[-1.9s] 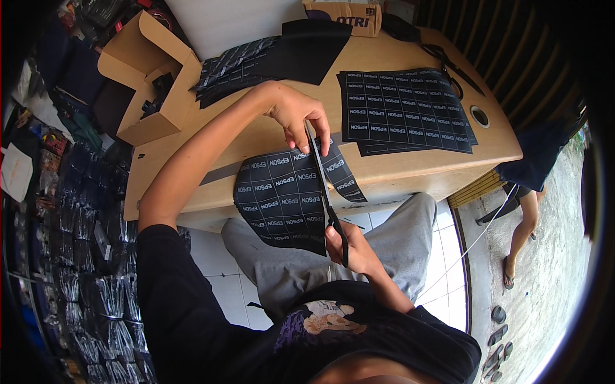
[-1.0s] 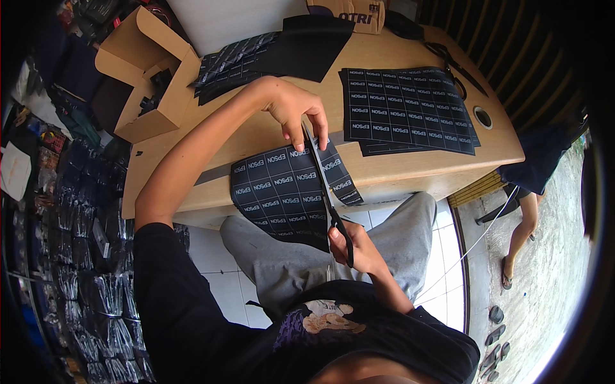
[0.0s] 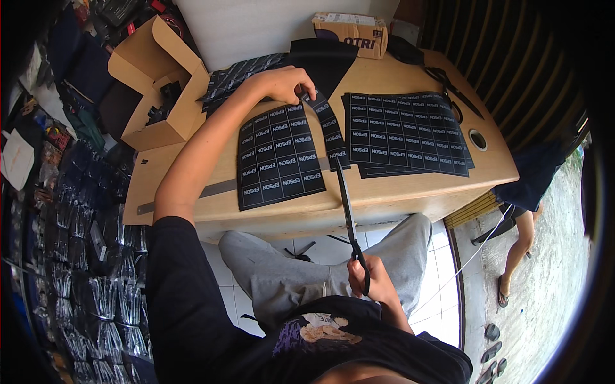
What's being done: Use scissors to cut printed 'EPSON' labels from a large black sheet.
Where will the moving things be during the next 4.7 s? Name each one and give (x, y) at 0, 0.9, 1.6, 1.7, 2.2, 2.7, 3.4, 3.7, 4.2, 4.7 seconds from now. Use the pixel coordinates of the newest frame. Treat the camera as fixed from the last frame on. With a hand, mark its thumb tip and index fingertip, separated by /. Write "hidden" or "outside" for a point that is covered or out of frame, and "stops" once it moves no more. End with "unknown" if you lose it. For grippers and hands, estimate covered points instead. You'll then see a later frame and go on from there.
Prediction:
large black scissors: (350, 228) (419, 175) (384, 198) (379, 198) (371, 243) (360, 265) (351, 266) (349, 268) (347, 271) (344, 270)
black EPSON label strip: (331, 130) (329, 209) (329, 227) (316, 226) (287, 231) (292, 248) (292, 251) stops
left hand: (294, 104)/(311, 100) (317, 201)/(335, 186) (330, 238)/(330, 222) (319, 231)/(315, 215) (295, 232)/(292, 198) (300, 256)/(305, 211) (301, 262)/(306, 233) (302, 266)/(308, 232) stops
right hand: (355, 263)/(355, 277) (351, 233)/(367, 203) (332, 241)/(343, 228) (338, 250)/(342, 233) (387, 299)/(381, 278) (396, 305)/(381, 293) (388, 303)/(376, 296) (386, 304)/(374, 297) (389, 305)/(373, 301) (386, 306)/(370, 300)

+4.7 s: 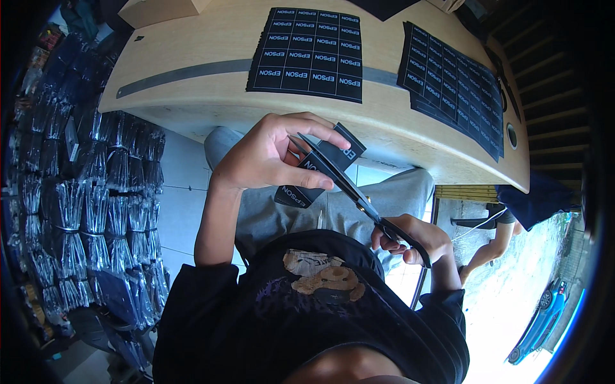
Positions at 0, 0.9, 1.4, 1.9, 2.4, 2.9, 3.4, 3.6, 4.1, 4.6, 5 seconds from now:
large black scissors: (365, 204) (362, 204) (361, 206) (360, 208) (378, 202) (378, 201) (391, 189) (422, 148) (453, 111) (442, 104) (433, 111)
black EPSON label strip: (316, 167) (314, 166) (314, 166) (314, 167) (291, 113) outside outside (279, 6) (372, 111) (365, 111) (355, 113)
single black EPSON label: hidden hidden hidden hidden (313, 51) outside hidden hidden hidden hidden hidden
left hand: (323, 189)/(341, 147) (323, 188)/(343, 141) (323, 188)/(343, 141) (320, 189)/(343, 139) (312, 76)/(315, 42) outside outside outside (382, 126)/(394, 88) (373, 138)/(373, 92) (366, 126)/(368, 94)
right hand: (411, 262)/(378, 246) (395, 257)/(383, 253) (389, 255)/(383, 254) (383, 257)/(383, 256) (397, 255)/(388, 255) (398, 251)/(381, 252) (394, 247)/(378, 240) (407, 221)/(375, 186) (367, 149)/(383, 128) (369, 142)/(383, 124) (382, 185)/(381, 146)

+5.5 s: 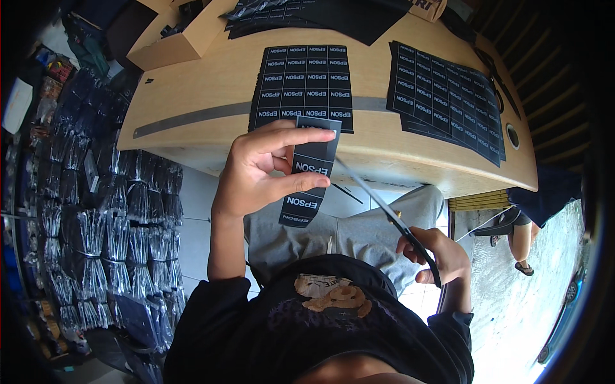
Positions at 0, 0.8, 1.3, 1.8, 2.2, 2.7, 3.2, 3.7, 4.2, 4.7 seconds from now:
large black scissors: (394, 219) (375, 228) (375, 230) (374, 230) (374, 230) (371, 230) (370, 231) (369, 231) (369, 231) (378, 234)
black EPSON label strip: (310, 171) (305, 223) (305, 224) (306, 225) (307, 224) (306, 224) (304, 225) (303, 227) (303, 226) (274, 218)
left hand: (322, 181)/(328, 135) (322, 229)/(347, 185) (322, 233)/(346, 187) (322, 234)/(347, 189) (323, 234)/(349, 188) (322, 232)/(349, 185) (322, 231)/(348, 185) (322, 229)/(348, 183) (322, 231)/(347, 181) (303, 194)/(318, 135)
right hand: (419, 283)/(405, 248) (421, 287)/(400, 264) (421, 289)/(400, 264) (420, 287)/(398, 264) (419, 285)/(397, 264) (416, 283)/(398, 268) (409, 280)/(395, 271) (403, 279)/(395, 270) (397, 279)/(395, 271) (403, 284)/(401, 271)

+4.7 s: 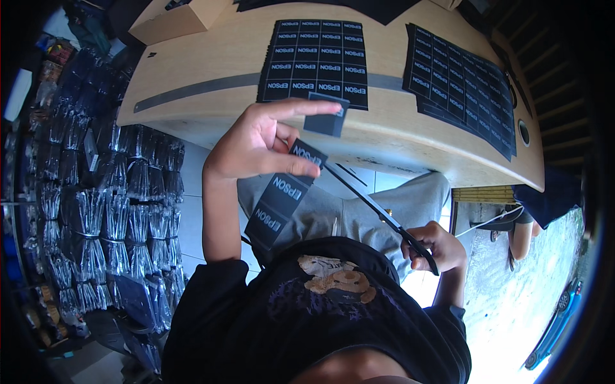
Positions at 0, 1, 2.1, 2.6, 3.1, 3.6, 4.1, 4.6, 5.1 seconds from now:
large black scissors: (387, 218) (391, 202) (439, 99) (417, 183) (399, 216) (393, 213) (388, 212) stops
black EPSON label strip: (283, 195) (189, 5) (363, 132) (321, 135) (327, 181) (331, 194) stops
left hand: (315, 171)/(334, 109) outside (367, 137)/(368, 110) (333, 138)/(333, 86) (332, 197)/(358, 146) (333, 213)/(365, 165) stops
right hand: (410, 272)/(408, 258) (403, 255)/(396, 250) (377, 165)/(386, 148) (430, 252)/(412, 223) (436, 281)/(411, 249) (436, 273)/(410, 249) (432, 271)/(409, 248) stops

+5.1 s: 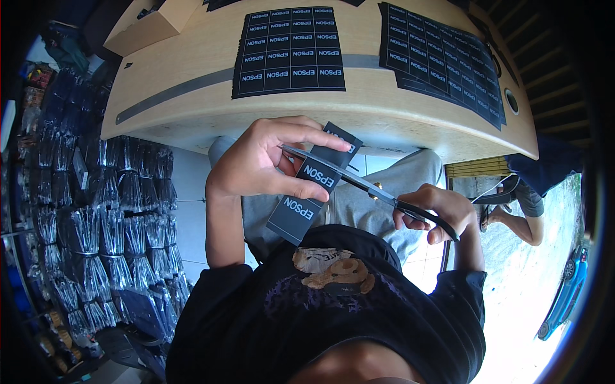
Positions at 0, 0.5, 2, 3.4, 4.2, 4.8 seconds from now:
large black scissors: (376, 192) (376, 193) (375, 192) (372, 191) (371, 190) (380, 172)
black EPSON label strip: (313, 182) (313, 183) (314, 182) (312, 182) (311, 182) (235, 72)
left hand: (319, 202)/(344, 149) (318, 203)/(342, 149) (317, 199)/(343, 147) (320, 195)/(343, 138) (318, 195)/(341, 135) (240, 51)/(235, 15)
right hand: (430, 248)/(403, 225) (430, 249)/(402, 227) (429, 248)/(402, 226) (417, 244)/(404, 227) (410, 238)/(407, 229) (420, 235)/(400, 221)

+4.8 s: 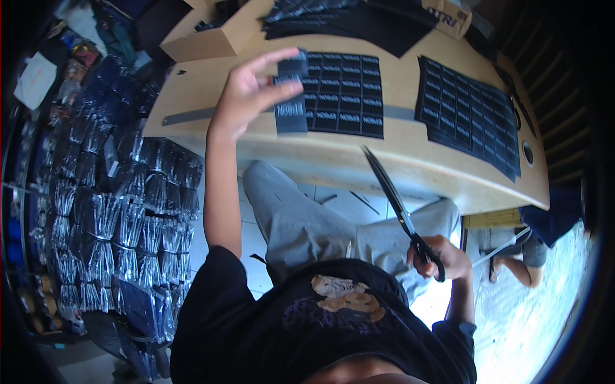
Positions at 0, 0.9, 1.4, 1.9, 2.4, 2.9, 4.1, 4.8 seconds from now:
large black scissors: (403, 216) (449, 166) (467, 117) (427, 132) (404, 214) (398, 224) (392, 225) (392, 226)
black EPSON label strip: (290, 108) (287, 26) (391, 142) (356, 134) (338, 147) (355, 183) (355, 193) (354, 194)
left hand: (298, 90)/(296, 54) (292, 9)/outside (395, 154)/(386, 105) (367, 149)/(368, 128) (342, 174)/(354, 125) (348, 216)/(374, 171) (345, 224)/(373, 182) (343, 226)/(371, 183)
right hand: (430, 275)/(413, 263) (435, 234)/(410, 201) (391, 155)/(402, 135) (402, 209)/(392, 171) (425, 274)/(408, 246) (432, 282)/(425, 264) (429, 276)/(410, 257) (430, 277)/(410, 259)

